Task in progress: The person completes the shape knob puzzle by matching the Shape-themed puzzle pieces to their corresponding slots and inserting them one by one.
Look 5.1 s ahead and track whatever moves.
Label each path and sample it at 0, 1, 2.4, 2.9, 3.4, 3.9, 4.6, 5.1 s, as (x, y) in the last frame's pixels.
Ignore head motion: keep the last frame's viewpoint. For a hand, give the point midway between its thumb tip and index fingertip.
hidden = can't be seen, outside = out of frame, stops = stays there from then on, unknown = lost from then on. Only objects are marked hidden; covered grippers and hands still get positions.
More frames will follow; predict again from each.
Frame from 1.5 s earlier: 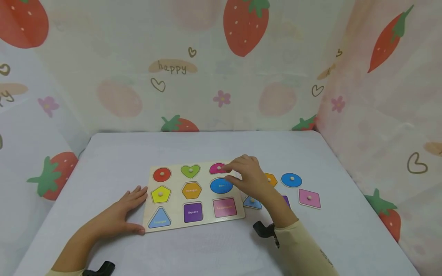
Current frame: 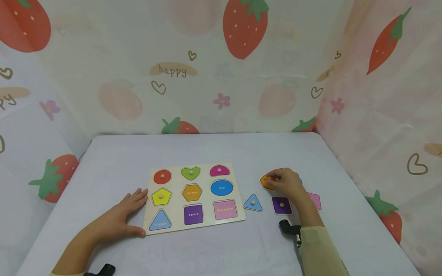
orange hexagon puzzle piece: (268, 181) (268, 182) (222, 168) (198, 177) (193, 188) (191, 192) stops
right hand: (260, 177) (261, 177) (220, 166) (196, 175) (191, 184) (189, 187) stops

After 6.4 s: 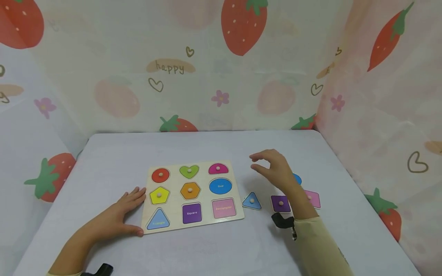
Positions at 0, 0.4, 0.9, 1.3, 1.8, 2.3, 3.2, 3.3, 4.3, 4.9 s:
blue oval puzzle piece: (296, 179) (296, 179) (296, 179) (296, 179) (290, 180) (290, 180) (274, 160) (272, 158) (227, 173) (221, 182)
right hand: (246, 160) (268, 157) (281, 162) (283, 170) (283, 174) (283, 175) (268, 157) (266, 155) (225, 169) (218, 177)

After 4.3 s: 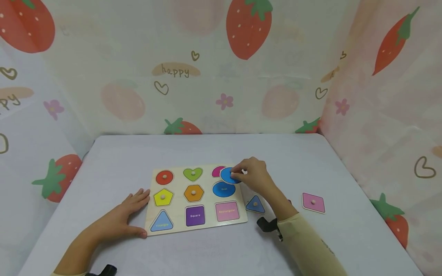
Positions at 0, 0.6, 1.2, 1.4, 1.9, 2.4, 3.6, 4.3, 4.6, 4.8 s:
blue oval puzzle piece: (231, 176) (224, 184) (223, 189) stops
right hand: (228, 171) (222, 179) (221, 183) (220, 183) (220, 184) (223, 182) (248, 198) stops

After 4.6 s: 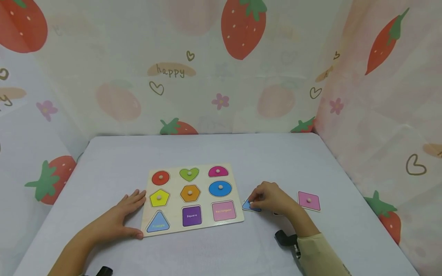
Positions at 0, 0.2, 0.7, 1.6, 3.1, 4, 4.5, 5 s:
light blue triangle puzzle piece: (251, 204) (251, 203) (247, 194) (206, 189) (156, 219) stops
right hand: (245, 200) (245, 199) (241, 192) (204, 188) (157, 214) (156, 218) (156, 218) (160, 219)

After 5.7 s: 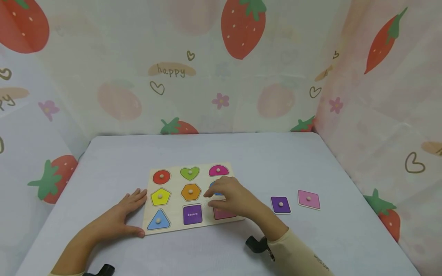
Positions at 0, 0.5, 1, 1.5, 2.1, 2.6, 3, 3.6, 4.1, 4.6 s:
purple square puzzle piece: (280, 205) (280, 205) (280, 205) (280, 205) (280, 205) (281, 205) (280, 205) (274, 201) (264, 191) (253, 181)
right hand: (206, 197) (236, 189) (256, 187) (267, 193) (271, 199) (273, 200) (273, 200) (268, 197) (258, 188) (248, 178)

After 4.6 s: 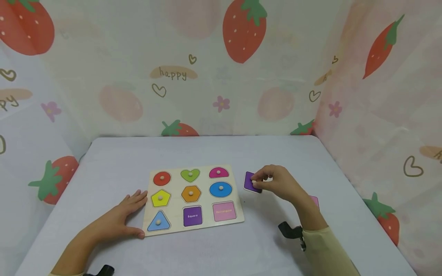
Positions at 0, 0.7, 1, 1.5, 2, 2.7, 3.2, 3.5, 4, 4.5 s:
purple square puzzle piece: (253, 182) (225, 182) (214, 190) (201, 202) (194, 212) stops
right hand: (248, 180) (222, 179) (211, 186) (199, 197) (192, 207) (189, 210) (189, 210) (189, 211) (195, 208) (213, 195)

